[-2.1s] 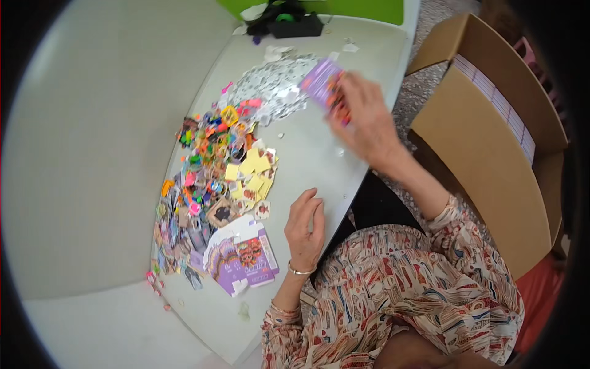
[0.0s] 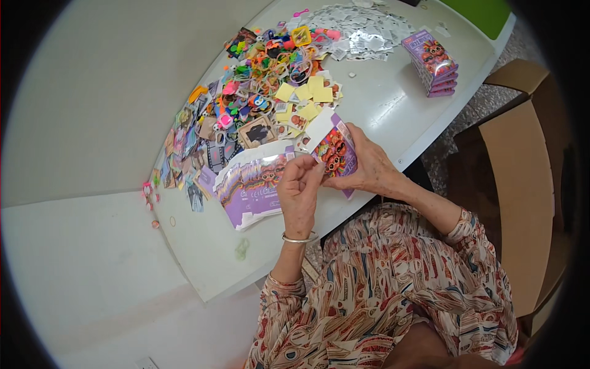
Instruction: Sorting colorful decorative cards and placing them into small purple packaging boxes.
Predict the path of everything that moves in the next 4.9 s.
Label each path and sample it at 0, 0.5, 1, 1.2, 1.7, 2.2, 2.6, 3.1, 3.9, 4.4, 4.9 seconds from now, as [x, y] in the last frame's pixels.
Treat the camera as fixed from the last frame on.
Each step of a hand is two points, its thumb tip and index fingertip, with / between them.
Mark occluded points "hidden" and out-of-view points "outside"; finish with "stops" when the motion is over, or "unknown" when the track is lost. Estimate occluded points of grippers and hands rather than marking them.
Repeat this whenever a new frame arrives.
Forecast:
purple packaging box: [336, 153] [356, 156] [366, 165] [368, 166] [370, 158] [367, 160] [367, 165] [368, 167] [365, 166] [365, 164] [367, 171]
left hand: [320, 167]/[313, 154] [341, 164]/[330, 138] [355, 180]/[347, 138] [358, 182]/[350, 142] [345, 154]/[340, 138] [339, 155]/[342, 145] [341, 151]/[341, 145] [348, 153]/[349, 147] [342, 155]/[346, 147] [340, 172]/[339, 159] [348, 157]/[347, 144]
right hand: [329, 184]/[348, 124] [349, 183]/[358, 143] [362, 195]/[365, 159] [364, 195]/[365, 158] [363, 183]/[369, 148] [363, 186]/[368, 148] [363, 189]/[368, 152] stops

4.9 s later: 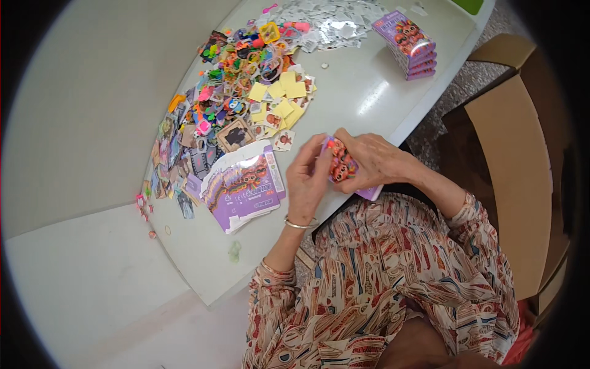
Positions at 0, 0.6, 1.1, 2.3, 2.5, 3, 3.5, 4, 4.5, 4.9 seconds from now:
purple packaging box: [346, 165] [343, 120] [327, 99] stops
purple packaging box: [252, 184] [252, 184] [257, 180] [339, 152] [342, 157] [345, 165] [344, 163] [343, 165] [347, 167] [353, 104]
left hand: [325, 152]/[324, 139] [292, 169]/[264, 146] [270, 181]/[252, 158] [318, 162]/[304, 137] [321, 166]/[315, 142] [332, 172]/[331, 141] [317, 156]/[319, 142] [319, 159]/[318, 142] [325, 169]/[326, 147] [278, 176]/[248, 153]
right hand: [345, 184]/[345, 146] [345, 142]/[341, 91] [329, 180]/[331, 137] [330, 177]/[335, 134] [337, 183]/[339, 146] [342, 193]/[344, 154] [339, 191]/[346, 152] [340, 194]/[344, 153] [342, 193]/[345, 153] [355, 136]/[364, 80]

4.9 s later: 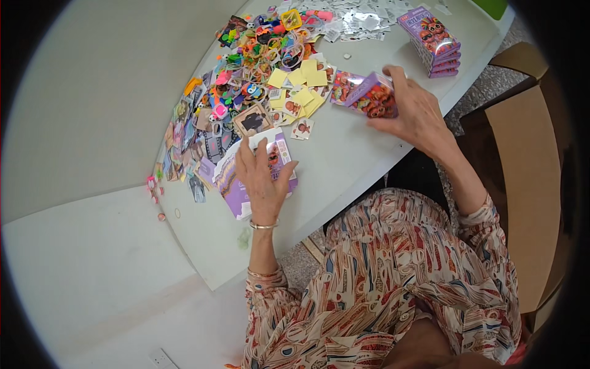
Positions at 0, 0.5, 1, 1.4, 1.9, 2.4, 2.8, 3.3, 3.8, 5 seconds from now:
purple packaging box: [376, 98] [394, 99] stops
purple packaging box: [265, 171] [272, 169] [330, 141] [343, 143] [356, 155] [359, 153] [360, 157] [362, 159] [396, 103] [415, 82]
purple packaging box: hidden hidden [265, 171] [265, 171] [265, 171] [265, 171] [265, 171] [265, 171] [265, 171] [337, 137]
left hand: [295, 164]/[266, 139] [276, 154]/[264, 147] [323, 126]/[319, 124] [323, 146]/[316, 127] [343, 165]/[332, 122] [345, 157]/[334, 125] [331, 147]/[333, 134] [333, 157]/[336, 136] [292, 170]/[268, 138] [323, 133]/[317, 126]
right hand: [376, 130]/[388, 74] [328, 188]/[333, 137] [328, 168]/[345, 117] [340, 169]/[346, 139] [359, 184]/[360, 145] [357, 180]/[361, 143] [359, 184]/[361, 149] [359, 182]/[360, 146] [389, 119]/[402, 86] [336, 164]/[348, 113]

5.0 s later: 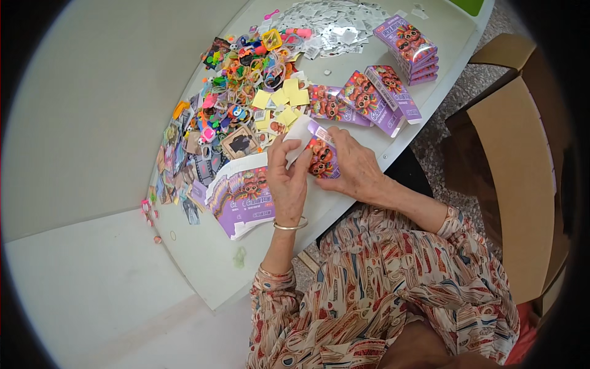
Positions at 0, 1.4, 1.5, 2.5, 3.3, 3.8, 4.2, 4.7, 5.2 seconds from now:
purple packaging box: [320, 155] [347, 179] [347, 179] [352, 182] [354, 185] [340, 169] [348, 165] [337, 159] [325, 153]
small picture sticker: hidden hidden hidden hidden hidden hidden hidden [284, 149] [296, 154]
left hand: [307, 151]/[301, 146] [334, 192]/[317, 145] [334, 191]/[317, 147] [319, 168]/[318, 157] [322, 178]/[317, 160] [309, 168]/[312, 153] [305, 160]/[295, 148] [288, 153]/[277, 152] [292, 163]/[294, 152]
right hand: [322, 180]/[329, 130] [338, 184]/[334, 171] [337, 183]/[333, 170] [336, 170]/[333, 165] [337, 171]/[331, 164] [338, 209]/[326, 133] [343, 185]/[340, 140] [341, 179]/[339, 133] [328, 174]/[330, 125]

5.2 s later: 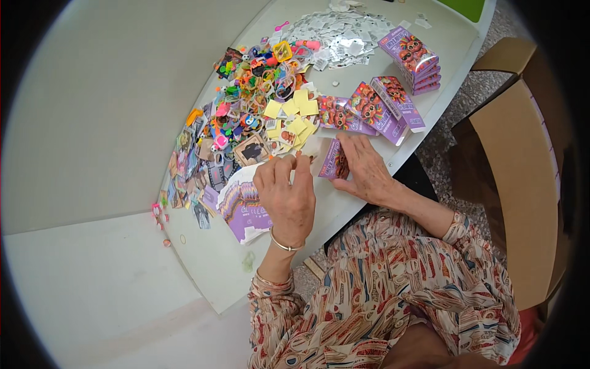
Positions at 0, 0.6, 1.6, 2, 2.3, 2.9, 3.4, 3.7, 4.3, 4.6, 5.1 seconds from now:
dark filmstrip card: [219, 175] [219, 175] [219, 175] [219, 175] [219, 175] [224, 170] [226, 168] [202, 182] [288, 146] [298, 143] [306, 147]
left hand: [305, 168]/[306, 157] [321, 62]/[315, 57] [315, 151]/[315, 143] [288, 95]/[284, 85] [291, 83]/[278, 80] [236, 116]/[228, 115] [231, 173]/[216, 170] [195, 169]/[195, 171] [276, 161]/[259, 153] [287, 161]/[268, 150] [294, 167]/[286, 159]

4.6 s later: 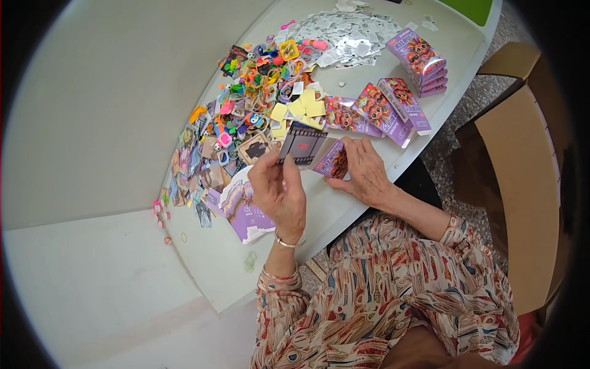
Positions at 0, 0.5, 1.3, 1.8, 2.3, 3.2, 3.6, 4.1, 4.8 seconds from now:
dark filmstrip card: [302, 145] [312, 148] [329, 143] [328, 143] [332, 142] hidden hidden hidden hidden
pale ornate frame card: hidden hidden hidden [264, 93] [262, 104] [314, 151] hidden hidden hidden
left hand: [290, 162]/[271, 151] [297, 169]/[289, 160] [305, 164]/[311, 151] [275, 90]/[269, 90] [249, 102]/[251, 101] [294, 146]/[296, 139] [247, 129]/[247, 123] [312, 159]/[312, 148] [321, 159]/[314, 142]
right hand: [332, 181]/[345, 140] [330, 180]/[342, 140] [332, 181]/[343, 141] [330, 181]/[342, 142] [330, 182]/[343, 139] [330, 180]/[343, 138] [329, 180]/[342, 138] [333, 183]/[331, 132] [331, 180]/[335, 130]

